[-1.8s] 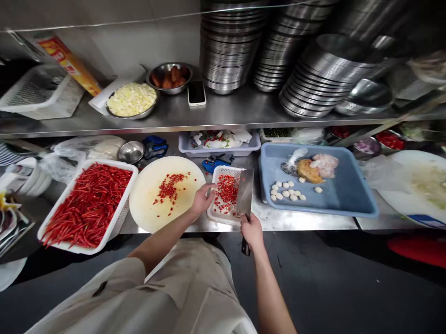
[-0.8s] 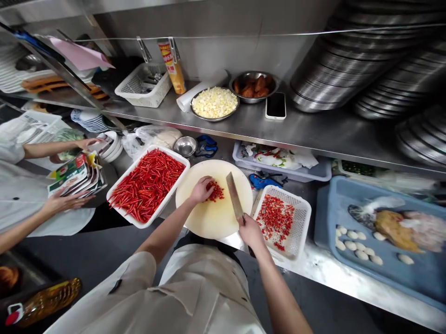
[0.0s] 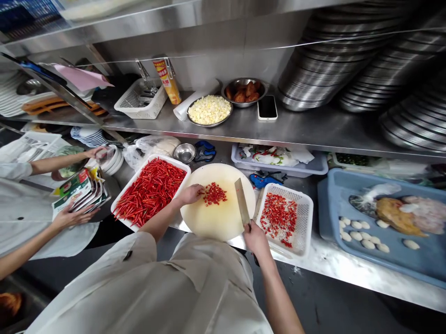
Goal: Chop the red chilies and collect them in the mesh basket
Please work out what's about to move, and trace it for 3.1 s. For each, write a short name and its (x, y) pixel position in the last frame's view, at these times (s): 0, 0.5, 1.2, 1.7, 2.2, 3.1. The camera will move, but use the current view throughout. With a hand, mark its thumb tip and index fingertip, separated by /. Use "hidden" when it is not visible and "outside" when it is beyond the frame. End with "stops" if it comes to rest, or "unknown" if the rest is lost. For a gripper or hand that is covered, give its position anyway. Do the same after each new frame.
steel cleaver with black handle: (242, 204) (242, 200) (240, 209) (236, 207) (327, 237) (317, 231)
pile of chopped red chilies: (215, 194) (215, 194) (224, 196) (236, 190) (283, 215) hidden
left hand: (202, 195)/(205, 190) (221, 170)/(221, 162) (227, 198)/(221, 185) (233, 187)/(232, 178) (278, 210)/(278, 210) (277, 165)/(278, 164)
right hand: (248, 225)/(245, 225) (247, 222)/(246, 223) (241, 223)/(238, 229) (236, 221)/(233, 225) (317, 252)/(306, 249) (312, 254)/(304, 255)

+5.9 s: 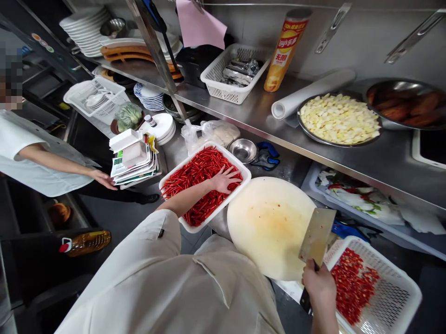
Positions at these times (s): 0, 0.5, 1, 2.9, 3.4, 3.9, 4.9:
steel cleaver with black handle: (317, 238) (318, 238) (319, 238) hidden (286, 245) (298, 251) (272, 258)
handful of whole red chilies: hidden hidden hidden (214, 158) (247, 180) (277, 224) (271, 218)
left hand: (231, 192)/(241, 181) (224, 184)/(228, 180) (228, 196)/(232, 181) (216, 165)/(220, 161) (248, 187)/(252, 184) (273, 223)/(289, 221) (264, 197)/(264, 196)

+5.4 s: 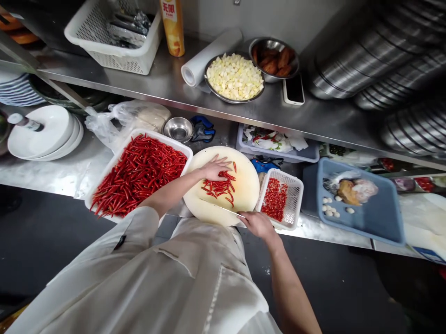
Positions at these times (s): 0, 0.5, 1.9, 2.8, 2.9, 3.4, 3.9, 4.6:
steel cleaver with black handle: (229, 205) (229, 198) (259, 201) (258, 191) (259, 190) (259, 187) (259, 178) (252, 167)
handful of whole red chilies: (220, 185) (223, 184) (220, 182) (228, 183) (229, 183) (229, 183) (227, 182) (224, 184)
left hand: (226, 178)/(231, 169) (213, 180)/(220, 177) (237, 192)/(241, 175) (243, 188)/(250, 184) (243, 189)/(247, 187) (244, 183)/(243, 180) (248, 182)/(248, 180) (244, 181)/(245, 180)

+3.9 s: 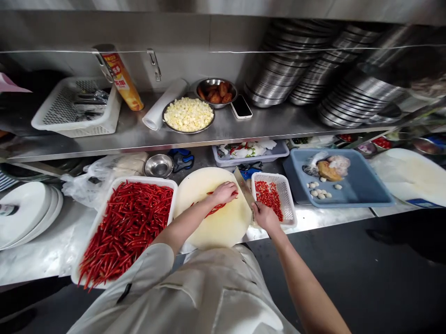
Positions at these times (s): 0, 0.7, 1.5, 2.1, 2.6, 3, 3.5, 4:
steel cleaver with black handle: (245, 189) (234, 181) (227, 178) (226, 178) (225, 183) (225, 181) (225, 183) (221, 183)
handful of whole red chilies: (217, 203) (216, 206) (214, 207) (213, 207) (211, 211) (210, 207) (210, 208) (209, 212)
left hand: (237, 196)/(236, 194) (233, 196)/(234, 195) (230, 201)/(231, 199) (227, 206)/(230, 202) (225, 206)/(227, 203) stops
right hand: (253, 205)/(254, 210) (242, 192)/(244, 196) (237, 192)/(240, 195) (235, 193)/(237, 197) (232, 195)/(235, 198) (233, 196)/(236, 200) (233, 200)/(236, 203) (229, 197)/(232, 200)

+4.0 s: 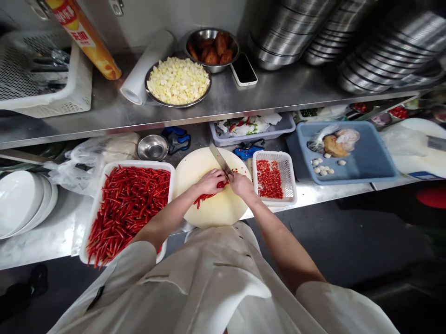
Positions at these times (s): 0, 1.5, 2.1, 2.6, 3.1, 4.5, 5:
steel cleaver with black handle: (221, 161) (218, 165) (229, 165) (229, 166) (218, 159) (217, 162) (215, 158)
handful of whole red chilies: (209, 191) (208, 190) (209, 183) (203, 184) (202, 185) (201, 188) (204, 188)
left hand: (224, 187)/(225, 183) (219, 183)/(216, 170) (219, 186)/(220, 171) (226, 181)/(228, 173) (225, 184)/(226, 181) (223, 188)/(223, 185) (220, 186)/(222, 183)
right hand: (230, 175)/(233, 179) (228, 175)/(227, 177) (238, 178)/(239, 179) (239, 179)/(239, 181) (230, 172)/(232, 175) (228, 176)/(229, 179) (225, 173)/(227, 175)

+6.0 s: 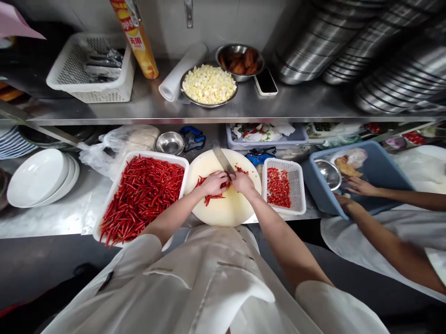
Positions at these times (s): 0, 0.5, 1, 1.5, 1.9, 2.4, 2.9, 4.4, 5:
steel cleaver with black handle: (223, 161) (229, 163) (239, 169) (230, 160) (228, 162) (229, 162) (229, 162) (223, 161) (222, 163)
left hand: (227, 186)/(229, 183) (226, 178)/(222, 167) (235, 183)/(232, 168) (233, 184)/(235, 180) (232, 185)/(234, 182) (231, 186)/(232, 184) (229, 186)/(231, 185) (223, 187)/(226, 187) (221, 182)/(223, 181)
right hand: (233, 175)/(234, 179) (236, 176)/(235, 178) (247, 183)/(247, 184) (241, 175)/(242, 177) (239, 176)/(240, 178) (238, 178)/(240, 181) (237, 181)/(240, 183) (231, 179)/(232, 182) (230, 179)/(229, 180)

